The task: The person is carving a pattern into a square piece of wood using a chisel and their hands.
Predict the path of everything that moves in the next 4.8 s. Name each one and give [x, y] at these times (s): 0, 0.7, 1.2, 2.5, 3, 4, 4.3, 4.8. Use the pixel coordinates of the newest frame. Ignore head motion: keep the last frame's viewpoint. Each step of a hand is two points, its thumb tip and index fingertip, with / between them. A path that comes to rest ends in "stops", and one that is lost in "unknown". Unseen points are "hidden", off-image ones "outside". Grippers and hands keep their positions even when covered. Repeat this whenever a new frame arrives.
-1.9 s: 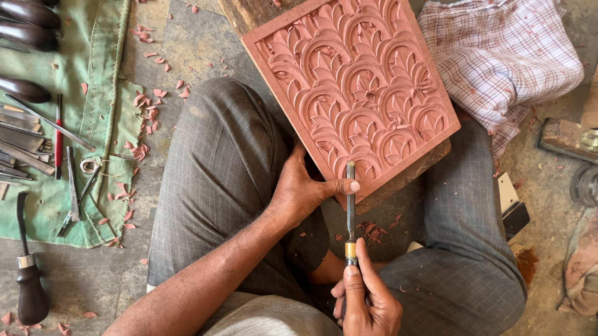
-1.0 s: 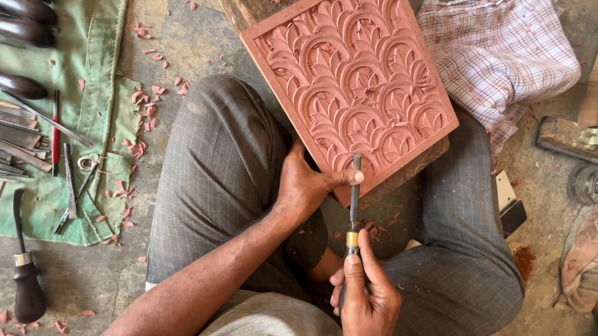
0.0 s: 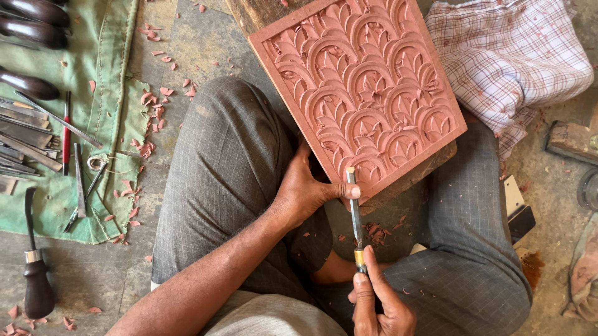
chisel with dark handle and brass ferrule: [359, 245] [366, 251] [367, 249] [366, 242] [369, 238] [372, 234] [388, 236] [361, 245]
square carved reddish wood panel: [358, 86] [356, 87] [355, 86] [351, 88] [349, 85] [344, 83] [349, 82] [354, 87]
left hand: [359, 191]/[330, 131] [358, 196]/[327, 129] [357, 192]/[328, 131] [357, 185]/[326, 132] [359, 180]/[326, 134] [361, 175]/[322, 134] [352, 165]/[325, 135] [361, 188]/[330, 134]
right hand: [358, 277]/[366, 251] [368, 282]/[374, 256] [370, 281]/[374, 255] [368, 274]/[374, 249] [373, 271]/[375, 244] [377, 265]/[378, 238] [387, 272]/[391, 243] [362, 278]/[370, 252]

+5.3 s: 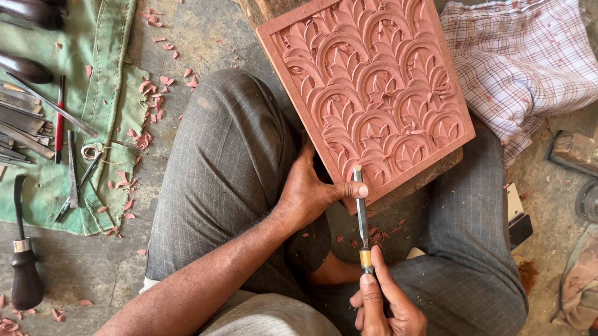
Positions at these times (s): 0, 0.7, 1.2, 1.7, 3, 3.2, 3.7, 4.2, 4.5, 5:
chisel with dark handle and brass ferrule: [365, 245] [367, 239] [402, 237] [369, 240] [373, 233] [411, 239] [531, 310] outside outside outside
square carved reddish wood panel: [365, 86] [361, 84] [360, 83] [369, 84] [368, 82] [370, 86] [382, 90] [410, 100] [411, 121] [411, 108]
left hand: [366, 190]/[334, 130] [369, 185]/[331, 132] [364, 171]/[329, 132] [371, 185]/[336, 124] [372, 179]/[336, 133] [365, 167]/[336, 132] [382, 192]/[314, 129] [392, 236]/[391, 204] [377, 241]/[378, 234] [383, 230]/[383, 184]
right hand: [364, 278]/[372, 251] [368, 270]/[373, 241] [395, 274]/[403, 242] [368, 271]/[375, 242] [375, 262]/[381, 231] [408, 273]/[420, 239] outside/[535, 317] outside/[539, 330] outside outside/[537, 330]

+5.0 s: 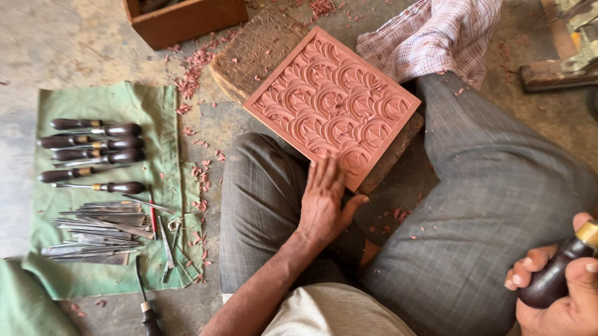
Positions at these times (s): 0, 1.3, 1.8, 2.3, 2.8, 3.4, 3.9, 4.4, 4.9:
chisel with dark handle and brass ferrule: [579, 245] [563, 250] [439, 221] [363, 207] [368, 210] stops
square carved reddish wood panel: [332, 106] [316, 114] [316, 114] [303, 122] [307, 124] stops
left hand: [365, 199]/[341, 164] [378, 221]/[374, 213] [319, 192]/[309, 181] [327, 181]/[261, 161] [325, 173]/[295, 158] stops
right hand: [597, 265]/[574, 236] [534, 252]/[536, 228] [443, 251]/[449, 221] [377, 226]/[369, 203] [383, 228]/[375, 206] [385, 228]/[376, 205] [384, 225]/[374, 203] [389, 229]/[378, 207] [389, 227]/[378, 205]

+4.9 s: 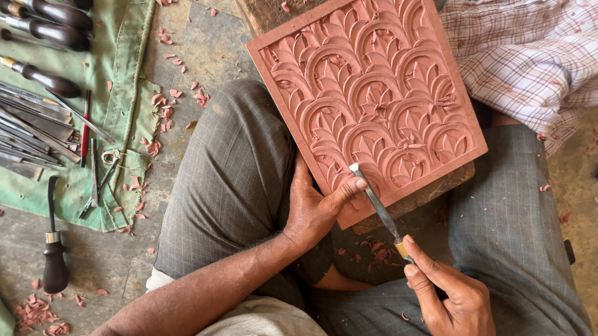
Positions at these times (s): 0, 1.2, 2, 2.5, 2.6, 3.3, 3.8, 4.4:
chisel with dark handle and brass ferrule: [398, 239] [396, 234] [388, 229] [398, 215] [395, 225] [390, 233] stops
left hand: [359, 182]/[330, 142] [359, 180]/[330, 143] [357, 177]/[331, 144] [332, 153]/[328, 143] [314, 147]/[324, 139] [362, 180]/[332, 141] stops
right hand: [409, 272]/[408, 240] [407, 264]/[406, 234] [395, 255]/[398, 227] [402, 247]/[409, 216] [401, 254]/[406, 225] [399, 262]/[401, 233] [394, 255]/[397, 227] [401, 260]/[402, 231]

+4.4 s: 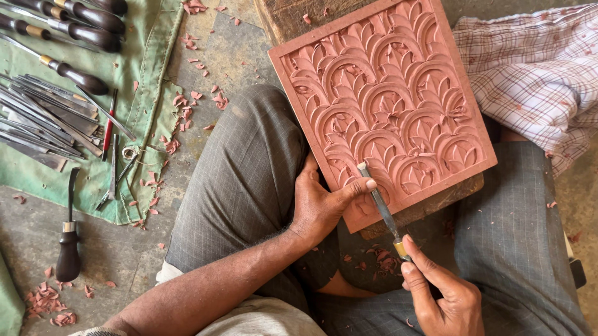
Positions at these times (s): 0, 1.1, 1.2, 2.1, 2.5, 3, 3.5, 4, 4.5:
chisel with dark handle and brass ferrule: [397, 239] [410, 216] [402, 227] [394, 235] [391, 231] [414, 212] [389, 234] [388, 234] [383, 230]
left hand: [370, 182]/[346, 150] [357, 157]/[342, 143] [337, 139]/[338, 144] [374, 177]/[340, 134] [373, 174]/[341, 135] [364, 148]/[345, 131] [372, 178]/[342, 134] [371, 176]/[339, 130] [367, 169]/[341, 131]
right hand: [406, 268]/[408, 240] [406, 251]/[416, 221] [404, 258]/[412, 229] [400, 264]/[404, 237] [396, 259]/[402, 232] [406, 250]/[420, 219] [392, 267]/[397, 238] [392, 269]/[397, 240] [385, 264]/[391, 235]

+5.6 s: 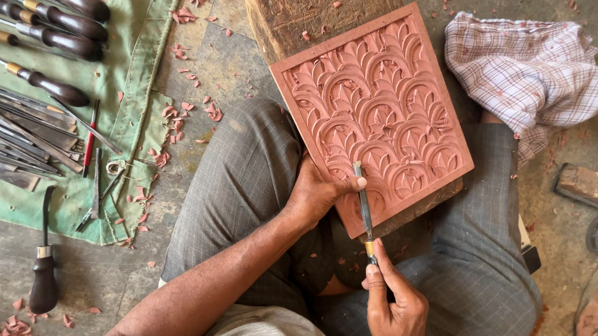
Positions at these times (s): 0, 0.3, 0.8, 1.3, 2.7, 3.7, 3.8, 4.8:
chisel with dark handle and brass ferrule: [369, 236] [371, 237] [371, 235] [372, 217] [381, 237] [371, 228] [371, 228] [374, 238]
left hand: [364, 182]/[346, 144] [364, 180]/[344, 144] [364, 175]/[344, 148] [372, 162]/[359, 150] [369, 179]/[347, 143] [364, 170]/[342, 140] [364, 170]/[342, 140] [369, 179]/[351, 144]
right hand: [371, 269]/[378, 242] [371, 270]/[378, 243] [371, 268]/[378, 240] [373, 249]/[386, 221] [380, 270]/[386, 243] [370, 258]/[380, 231] [369, 257]/[380, 231] [374, 270]/[380, 243]

